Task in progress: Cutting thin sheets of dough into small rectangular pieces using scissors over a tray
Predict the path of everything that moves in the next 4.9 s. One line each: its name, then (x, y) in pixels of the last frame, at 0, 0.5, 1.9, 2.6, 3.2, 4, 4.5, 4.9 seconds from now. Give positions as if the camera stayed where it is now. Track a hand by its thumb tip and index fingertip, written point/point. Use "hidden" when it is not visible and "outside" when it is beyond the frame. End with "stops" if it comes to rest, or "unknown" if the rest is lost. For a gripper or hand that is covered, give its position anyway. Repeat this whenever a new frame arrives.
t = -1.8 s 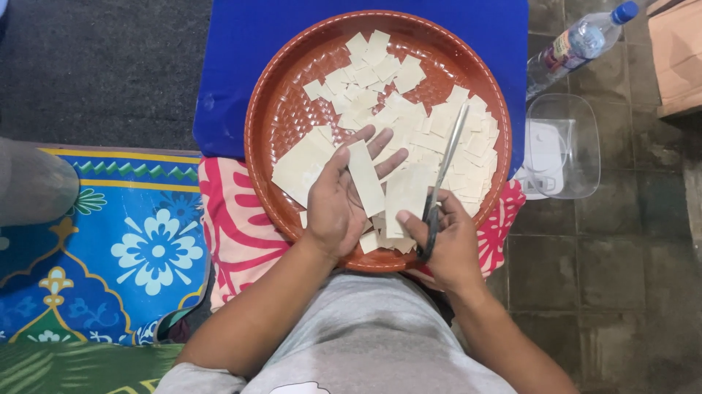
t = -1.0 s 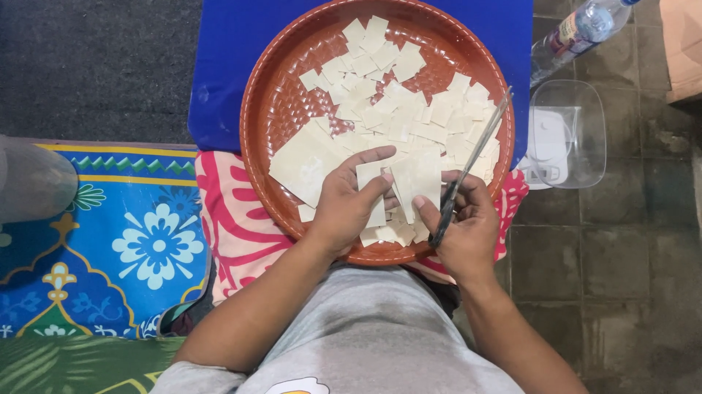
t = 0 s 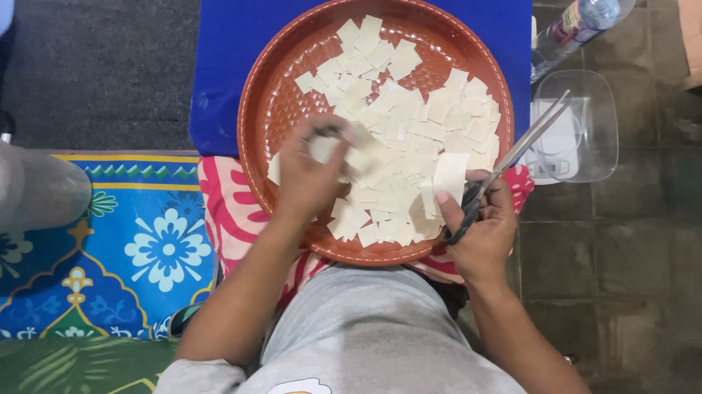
black-handled scissors: (494, 177) (486, 173) (403, 152) (454, 160) (413, 210) (410, 203) (412, 196) (419, 198)
pale dough strip: (325, 148) (274, 109) stops
pale dough strip: (362, 151) (287, 153) (383, 200) (356, 118) (375, 126) (381, 133) (367, 136) (364, 110)
left hand: (346, 131)/(340, 120) (267, 132)/(258, 107) (392, 196)/(388, 189) (358, 130)/(371, 134) (374, 134)/(386, 130) (374, 140)/(393, 142) (378, 142)/(394, 138) (357, 115)/(374, 101)
right hand: (438, 198)/(469, 178) (430, 197)/(461, 175) (413, 183)/(408, 152) (411, 216)/(424, 166) (379, 259)/(387, 210) (379, 252)/(388, 213) (382, 241)/(391, 208) (390, 241)/(398, 208)

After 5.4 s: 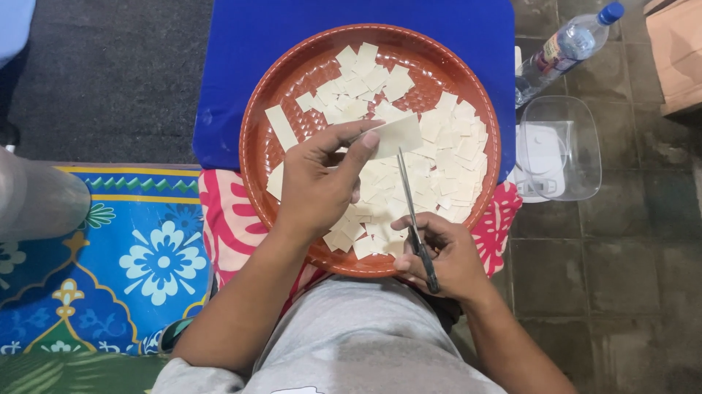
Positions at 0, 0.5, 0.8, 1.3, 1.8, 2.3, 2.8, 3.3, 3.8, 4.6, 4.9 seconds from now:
black-handled scissors: (414, 221) (416, 220) (417, 221) (445, 201) (441, 197) (469, 187) (468, 191) (458, 193) (453, 195) (410, 226) (410, 223)
pale dough strip: (392, 138) (405, 158) (406, 159) hidden hidden hidden hidden hidden hidden hidden hidden
pale dough strip: hidden hidden hidden hidden hidden (420, 213) (417, 218) (402, 214) (398, 220) (369, 141) (374, 143)
left hand: (371, 138)/(375, 126) (392, 159)/(391, 144) (394, 163)/(394, 147) (390, 155)/(384, 126) (410, 187)/(399, 147) (405, 207)/(391, 163) (404, 217)/(404, 180) (408, 218)/(410, 188) (405, 223)/(409, 207) (367, 141)/(369, 120) (375, 146)/(378, 125)
right hand: (386, 271)/(392, 234) (387, 269)/(394, 233) (391, 267)/(399, 234) (398, 240)/(417, 211) (410, 229)/(425, 204) (435, 217)/(451, 189) (434, 222)/(447, 191) (430, 224)/(440, 193) (427, 227)/(436, 196) (386, 269)/(394, 229) (384, 272)/(393, 234)

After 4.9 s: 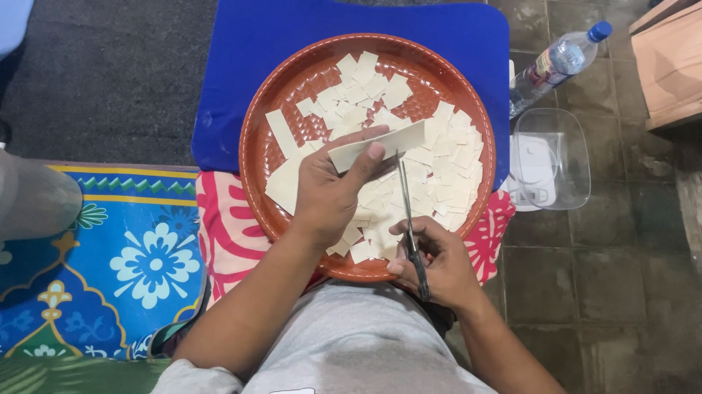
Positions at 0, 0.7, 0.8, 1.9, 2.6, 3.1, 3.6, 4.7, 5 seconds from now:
black-handled scissors: (409, 225) (414, 225) (415, 225) (416, 217) (398, 229) (406, 223) (456, 200) (541, 223) (534, 231)
pale dough strip: (377, 146) (387, 156) (388, 159) (379, 159) (386, 156) (397, 162) hidden hidden hidden
left hand: (379, 148)/(382, 128) (388, 154)/(389, 134) (389, 156)/(389, 132) (383, 152)/(396, 133) (360, 142)/(400, 133) (377, 149)/(416, 137) (392, 182)/(383, 134) (341, 216)/(323, 167) (342, 211)/(321, 170)
right hand: (383, 273)/(392, 237) (390, 264)/(397, 232) (391, 264)/(398, 232) (391, 251)/(397, 235) (380, 272)/(386, 244) (384, 262)/(389, 244) (422, 233)/(430, 218) (514, 225)/(520, 224) (509, 230)/(514, 228)

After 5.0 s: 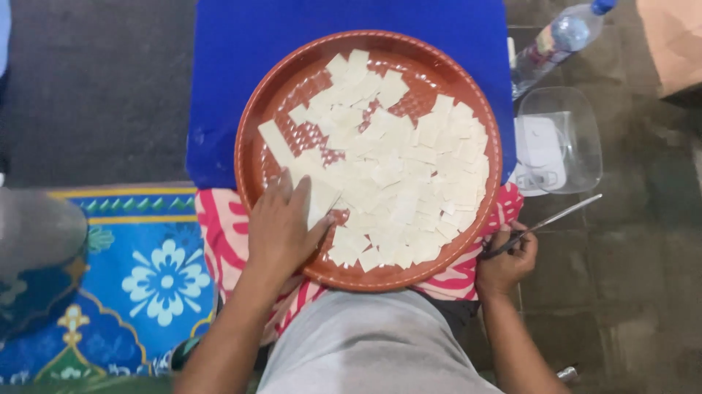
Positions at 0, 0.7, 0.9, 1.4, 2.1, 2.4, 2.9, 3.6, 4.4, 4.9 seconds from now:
black-handled scissors: (532, 229) (529, 232) (535, 228) (409, 179) (391, 191) stops
square dough sheet: (315, 195) (306, 194) (301, 196) (331, 206) (379, 209) (355, 217) (355, 231) (365, 213) (351, 213) (382, 216)
left hand: (330, 220)/(306, 178) (303, 205)/(301, 201) (303, 207)/(299, 200) (328, 208)/(317, 189) (364, 192)/(354, 162) (311, 185)/(342, 143) (336, 209)/(366, 166) (336, 186)/(370, 151) (314, 185)/(350, 151) (320, 210)/(363, 150)
right hand: (508, 225)/(514, 223) (507, 224)/(511, 222) (514, 222)/(516, 220) (420, 209)/(438, 194) (393, 210)/(403, 203) (355, 266)/(341, 217) (340, 267)/(352, 181) (325, 275)/(346, 200) (322, 292)/(328, 212) (396, 246)/(412, 171)

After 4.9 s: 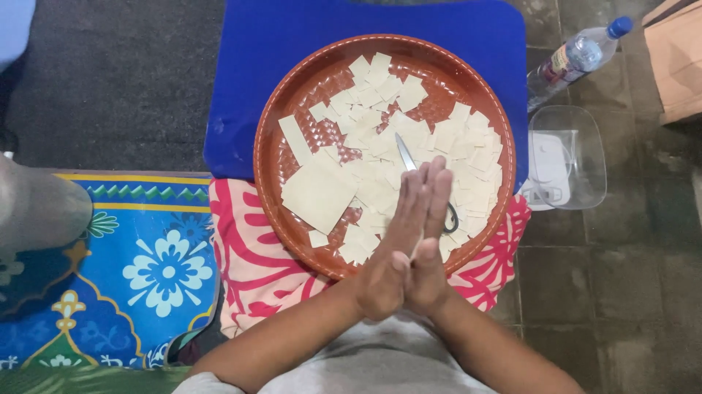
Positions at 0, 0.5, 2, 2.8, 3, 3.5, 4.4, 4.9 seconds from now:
pale dough strip: (295, 140) (295, 140) (345, 150) (402, 241) (419, 227) (428, 222) (406, 212) (428, 207)
square dough sheet: (405, 212) (433, 217) (437, 224) (426, 245) (435, 242) (428, 247) (405, 233) (424, 230)
left hand: (351, 201)/(394, 145) (442, 266)/(447, 178) (341, 151)/(343, 140) (401, 225)/(401, 216) (413, 230)/(400, 185) (396, 232)/(406, 210) (384, 229)/(387, 209) (400, 225)/(414, 188)
right hand: (426, 240)/(444, 167) (462, 231)/(433, 267) (441, 226)/(439, 207) (418, 242)/(419, 221) (441, 224)/(445, 214) (447, 232)/(473, 216) (431, 223)/(447, 209) (444, 230)/(481, 201)

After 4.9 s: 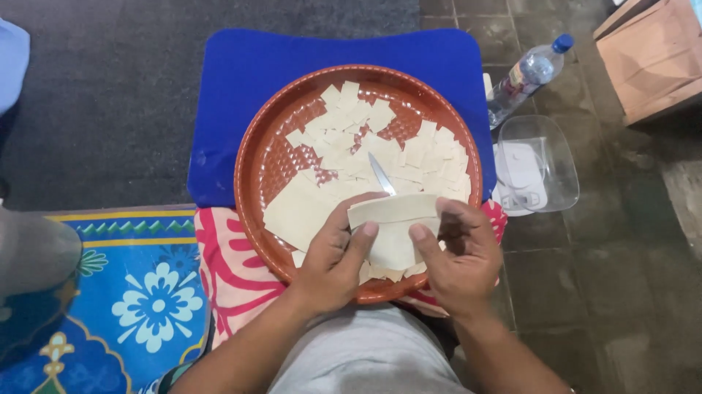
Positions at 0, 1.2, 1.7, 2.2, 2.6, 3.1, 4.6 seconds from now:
pale dough strip: (394, 209) (406, 218) (406, 215) (405, 213) (404, 212) (406, 219) (399, 222)
square dough sheet: (395, 232) (407, 237) (407, 237) (405, 239) (405, 240) (407, 243) (399, 243)
left hand: (371, 228)/(381, 193) (367, 235)/(389, 210) (375, 237)/(388, 199) (378, 236)/(377, 187) (374, 232)/(375, 186) (370, 234)/(386, 200) (364, 231)/(381, 204)
right hand: (415, 231)/(445, 202) (450, 216)/(464, 218) (448, 216)/(465, 210) (445, 214)/(458, 208) (440, 215)/(455, 207) (441, 226)/(460, 218) (444, 219)/(454, 204)

